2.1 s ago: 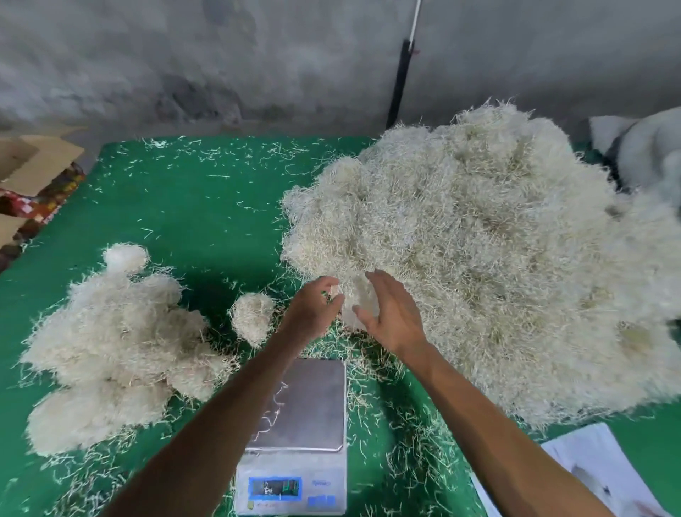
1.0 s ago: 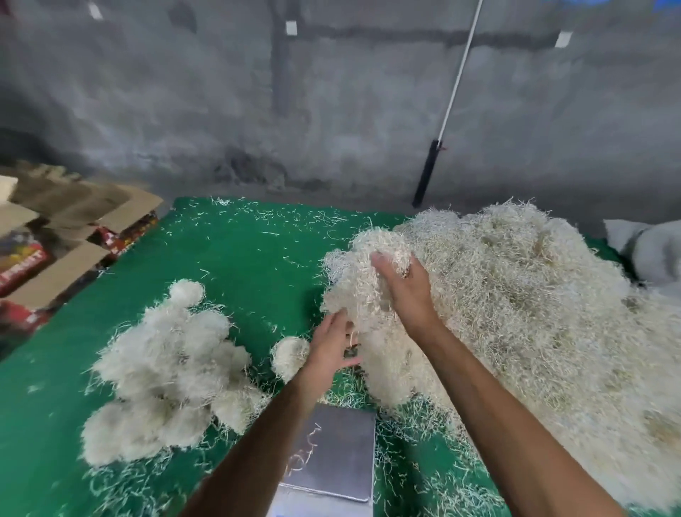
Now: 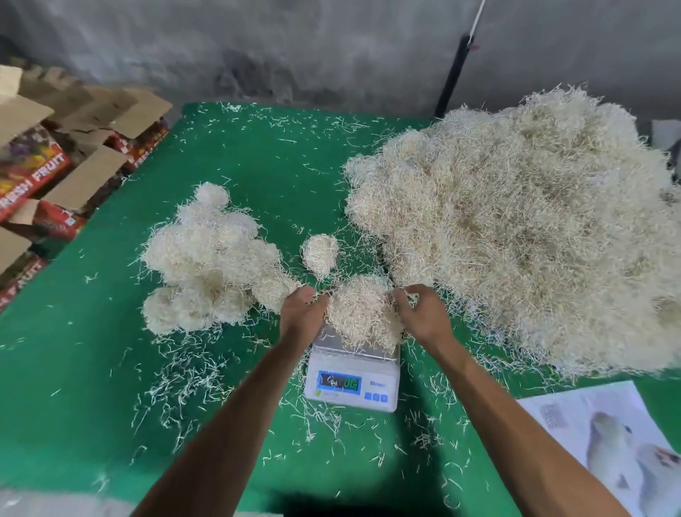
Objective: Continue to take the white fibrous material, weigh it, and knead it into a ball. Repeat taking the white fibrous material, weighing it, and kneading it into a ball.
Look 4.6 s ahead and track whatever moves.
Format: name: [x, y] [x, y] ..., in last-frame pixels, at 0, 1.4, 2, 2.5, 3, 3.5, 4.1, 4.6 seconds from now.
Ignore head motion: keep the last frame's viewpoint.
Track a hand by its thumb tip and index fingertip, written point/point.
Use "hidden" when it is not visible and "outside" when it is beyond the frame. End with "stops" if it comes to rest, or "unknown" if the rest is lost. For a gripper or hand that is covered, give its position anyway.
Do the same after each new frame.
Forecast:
white fiber ball: [364, 311] [358, 309] [326, 290] [313, 293] [311, 311] [276, 300] [191, 253] [191, 253]
left hand: [327, 295]/[314, 289] [329, 305]/[322, 293] [351, 323]/[338, 304] [326, 268]/[335, 286] [306, 282]/[328, 284] [256, 263]/[290, 281] [223, 236]/[268, 243] [367, 224]/[374, 240]
right hand: [393, 288]/[404, 290] [377, 285]/[394, 280] [304, 276]/[321, 258] [322, 287]/[318, 273] [293, 303]/[288, 270] [258, 289]/[261, 271] [317, 264]/[315, 263] [381, 268]/[400, 243]

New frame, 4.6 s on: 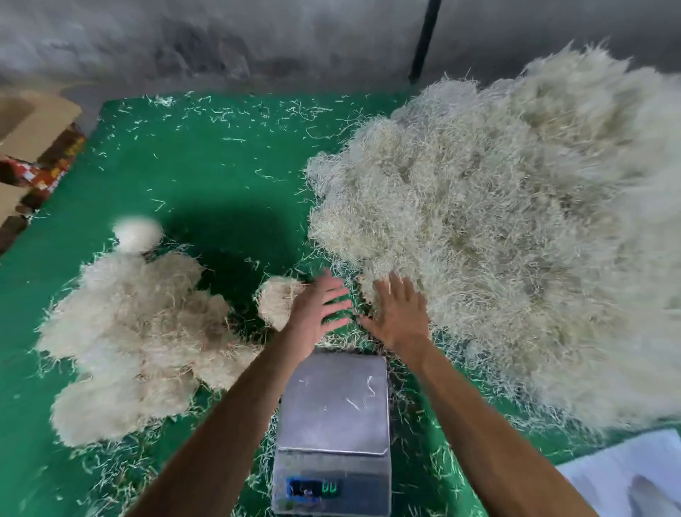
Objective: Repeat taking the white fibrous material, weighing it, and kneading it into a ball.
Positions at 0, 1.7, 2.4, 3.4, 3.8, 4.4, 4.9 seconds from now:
white fiber ball: hidden [217, 370] [321, 384] [245, 402] [224, 401] [234, 382] [331, 425]
small white fiber tuft: hidden hidden hidden [430, 383] [467, 390] [472, 428] [450, 441]
left hand: [329, 274]/[344, 286] [207, 406]/[192, 386] [270, 377]/[301, 376] [227, 404]/[235, 391] [229, 418]/[219, 399] [259, 396]/[235, 378] [333, 408]/[294, 395]
right hand: [358, 315]/[378, 276] [435, 294]/[409, 308] [356, 361]/[382, 326] [444, 367]/[475, 357] [488, 380]/[514, 386] [489, 411]/[504, 411] [458, 427]/[491, 424]

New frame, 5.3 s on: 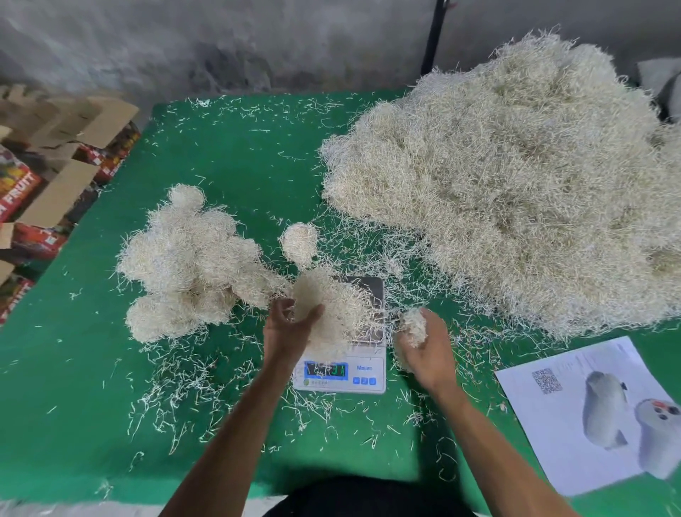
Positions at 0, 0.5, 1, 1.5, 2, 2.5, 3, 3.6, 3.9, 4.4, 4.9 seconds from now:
small white fiber tuft: [412, 330] [412, 332] [447, 343] [456, 343] [465, 340] [422, 262] [413, 257] stops
loose white fiber tuft: hidden hidden hidden hidden hidden hidden hidden hidden [371, 271] [410, 219] [431, 149]
left hand: [323, 307]/[293, 303] [306, 308]/[290, 302] [301, 315]/[294, 314] [293, 318]/[289, 314] [288, 325]/[287, 322] [295, 322]/[296, 322] [296, 324]/[298, 325] [348, 316]/[344, 275] [334, 299]/[328, 274] [337, 298]/[335, 275] [347, 298]/[339, 277]
right hand: [398, 332]/[419, 310] [405, 338]/[420, 326] [451, 323]/[477, 348] [463, 327]/[480, 346] [467, 323]/[494, 341] [435, 279]/[443, 277] [387, 303]/[400, 290] [355, 307]/[354, 295] [383, 263]/[400, 248] [436, 200]/[445, 210] [444, 159]/[435, 162]

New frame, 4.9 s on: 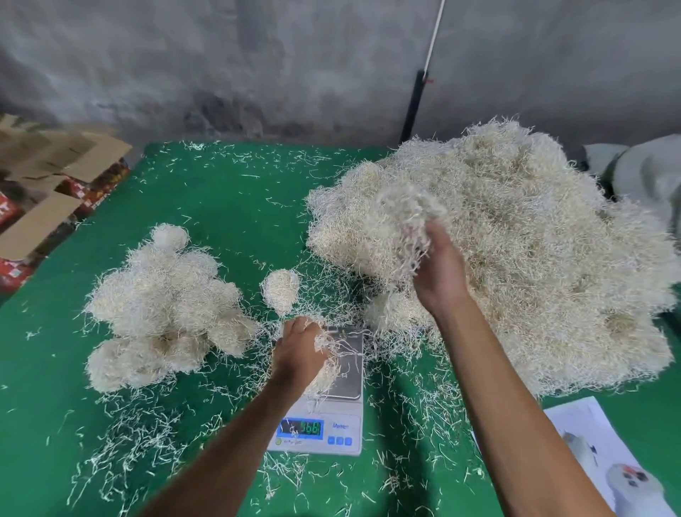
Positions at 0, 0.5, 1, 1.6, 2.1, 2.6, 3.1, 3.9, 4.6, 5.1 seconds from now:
white fiber ball: [317, 359] [312, 351] [309, 348] [300, 352] [298, 350] [252, 372] [238, 366] [233, 346] [200, 363] [213, 379]
loose white fiber tuft: [410, 219] [436, 214] [382, 300] [379, 310] [379, 310] hidden hidden hidden hidden hidden
left hand: [326, 351]/[319, 328] [325, 355]/[313, 329] [317, 362]/[292, 326] [276, 376]/[260, 351] [260, 388]/[251, 363] [228, 348]/[221, 346] [243, 355]/[262, 347] [245, 339]/[258, 330] unknown
right hand: [421, 227]/[414, 228] [437, 224]/[442, 233] [393, 317]/[400, 312] [361, 353]/[359, 348] [284, 342]/[325, 309] [235, 366]/[255, 335] [214, 371]/[222, 344] [216, 344]/[211, 321] [175, 386]/[182, 342] [197, 361]/[205, 319]

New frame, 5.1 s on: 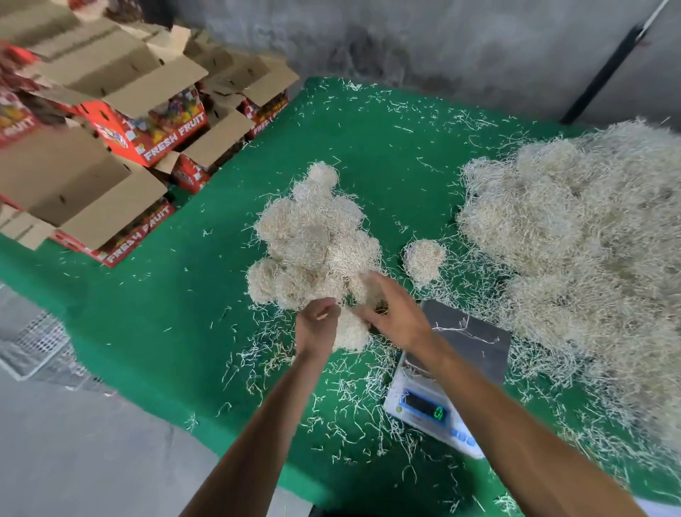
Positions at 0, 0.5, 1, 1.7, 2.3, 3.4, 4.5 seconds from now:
white fiber ball: [349, 327] [328, 332] stops
white fiber ball: hidden [536, 292] [523, 298] [472, 289] [469, 308] [458, 336] [469, 345]
left hand: [332, 309]/[333, 304] [516, 280]/[505, 269] [521, 283]/[517, 276] [470, 273]/[464, 278] [467, 321]/[494, 311] [423, 308]/[434, 311] [429, 332]/[433, 334]
right hand: [353, 309]/[364, 271] [516, 291]/[538, 267] [509, 308]/[522, 289] [476, 279]/[490, 266] [465, 289]/[471, 274] [441, 357]/[463, 315] [478, 347]/[500, 316]

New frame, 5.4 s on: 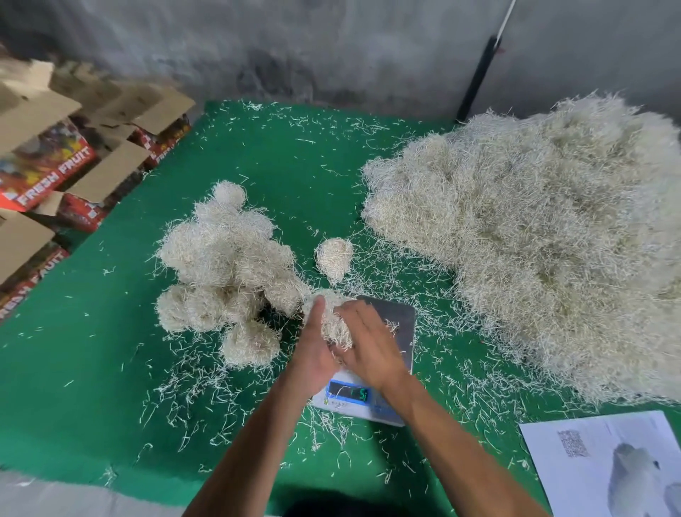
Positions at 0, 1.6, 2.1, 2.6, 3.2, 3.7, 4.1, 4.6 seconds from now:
white fiber ball: [330, 320] [307, 332] [292, 328] [276, 323] [292, 331] [324, 306] [376, 316] [387, 305]
thin wisp of white fibers: hidden [383, 299] [381, 303] [379, 307] [430, 287] [474, 247] hidden hidden
left hand: [330, 300]/[346, 314] [291, 314]/[306, 322] unknown
right hand: [333, 345]/[336, 311] [408, 286]/[402, 292] unknown

